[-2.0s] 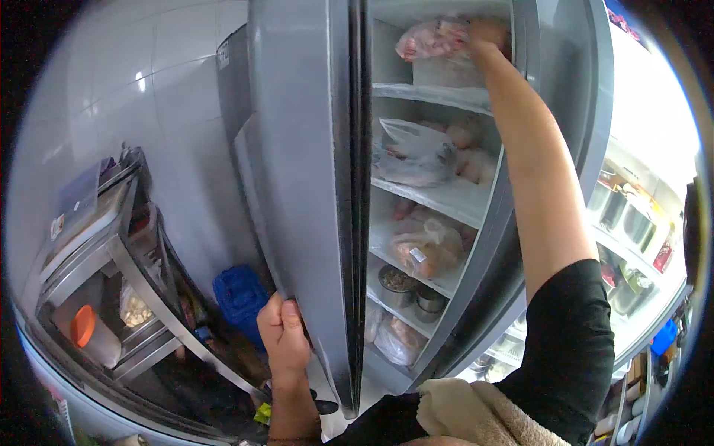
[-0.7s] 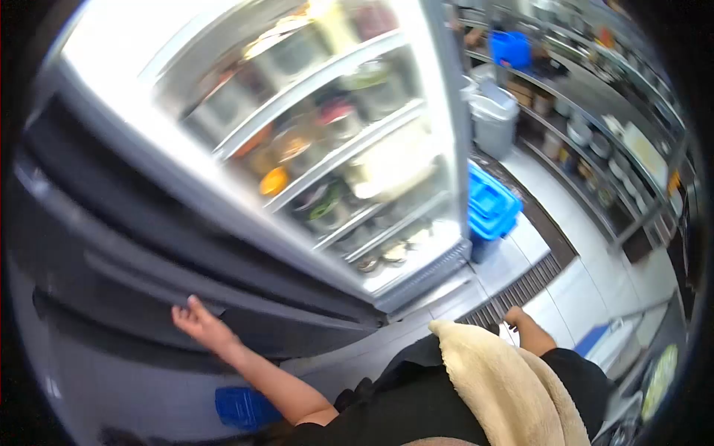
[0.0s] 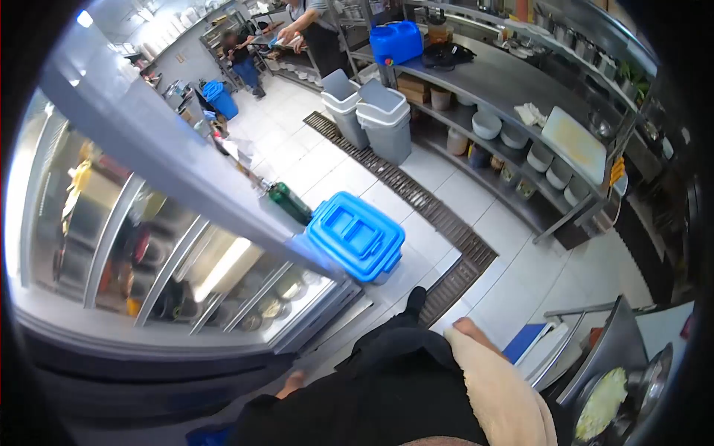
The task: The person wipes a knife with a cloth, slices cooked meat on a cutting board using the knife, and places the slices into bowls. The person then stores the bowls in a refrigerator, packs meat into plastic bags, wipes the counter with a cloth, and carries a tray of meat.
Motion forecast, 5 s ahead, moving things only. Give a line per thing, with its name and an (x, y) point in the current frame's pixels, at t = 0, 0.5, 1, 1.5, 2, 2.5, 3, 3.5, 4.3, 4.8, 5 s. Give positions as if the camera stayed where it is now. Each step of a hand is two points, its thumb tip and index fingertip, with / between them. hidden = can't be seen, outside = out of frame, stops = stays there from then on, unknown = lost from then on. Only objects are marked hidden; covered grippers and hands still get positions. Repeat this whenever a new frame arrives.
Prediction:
white cloth: (531, 114) (531, 114) (531, 114) (531, 114) (531, 114) (531, 114) (531, 114) (531, 111) (526, 112) (506, 94) (506, 94)
left hand: (302, 364)/(303, 371) (386, 208)/(382, 211) (402, 184)/(397, 188) (427, 107)/(427, 111) (419, 157)/(414, 156) (434, 147)/(427, 149) (468, 148)/(463, 148) (469, 138)/(465, 140) (433, 128)/(428, 132) (408, 112)/(405, 117) (377, 124)/(373, 129)
right hand: (451, 325)/(453, 327) (514, 260)/(514, 267) (501, 196)/(501, 203) (497, 243)/(496, 248) (487, 227)/(486, 232) (506, 215)/(503, 218) (525, 131)/(527, 132) (529, 112)/(532, 114) (519, 109)/(524, 114) (436, 51)/(438, 52) (403, 54)/(403, 56)

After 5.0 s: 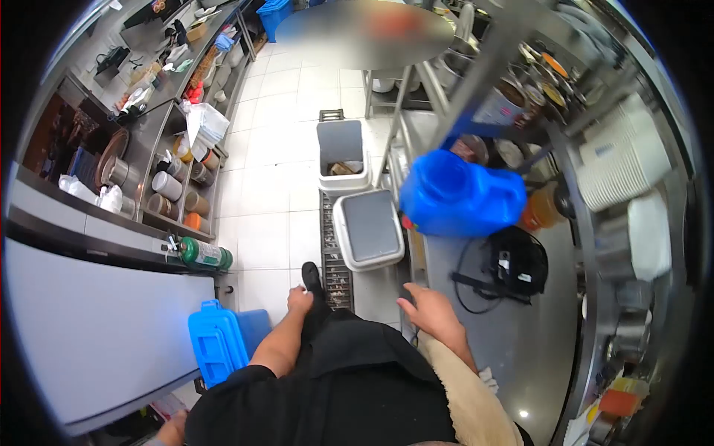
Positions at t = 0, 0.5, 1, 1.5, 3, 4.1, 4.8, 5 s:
left hand: (310, 294)/(305, 290) (230, 241)/(231, 246) (223, 203)/(223, 206) (227, 126)/(222, 131) (308, 24)/(304, 26) (308, 14)/(304, 17) (321, 6)/(318, 9) (323, 8)/(321, 12)
right hand: (402, 301)/(410, 289) (265, 180)/(276, 174) (254, 120)/(263, 119) (262, 60)/(269, 59) outside outside outside outside

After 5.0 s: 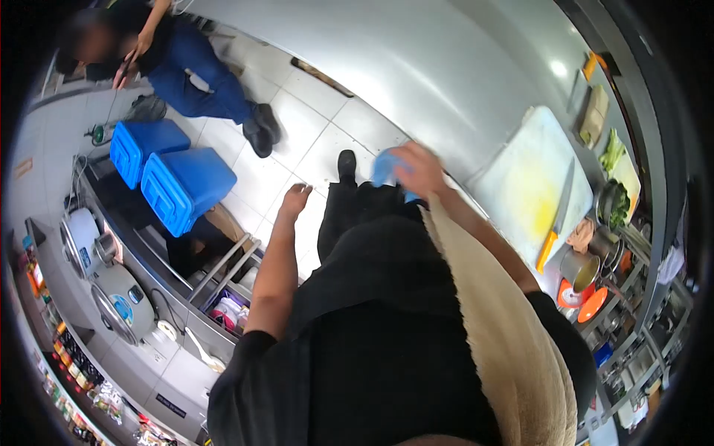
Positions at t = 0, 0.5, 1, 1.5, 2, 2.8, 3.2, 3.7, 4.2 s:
blue cloth: (389, 171) (493, 82) (501, 99) stops
metal tray of cooked meat: (322, 77) (322, 77) (322, 77) (324, 97) (322, 110) (327, 115) (332, 121) (304, 150) (238, 163)
left hand: (312, 183)/(306, 182) (330, 91)/(329, 94) (330, 79)/(333, 78) (321, 118)/(322, 114) (308, 144)/(312, 138) (307, 142)/(311, 136) (306, 151)/(310, 146) (275, 190)/(277, 182) (196, 211)/(196, 195)
right hand: (396, 166)/(392, 151) (479, 88)/(497, 78) (360, 136)/(359, 131) (373, 99)/(367, 99) (387, 111)/(370, 104) (396, 110)/(399, 111) (390, 103)/(393, 103) (349, 116)/(354, 116) (303, 113)/(313, 116)

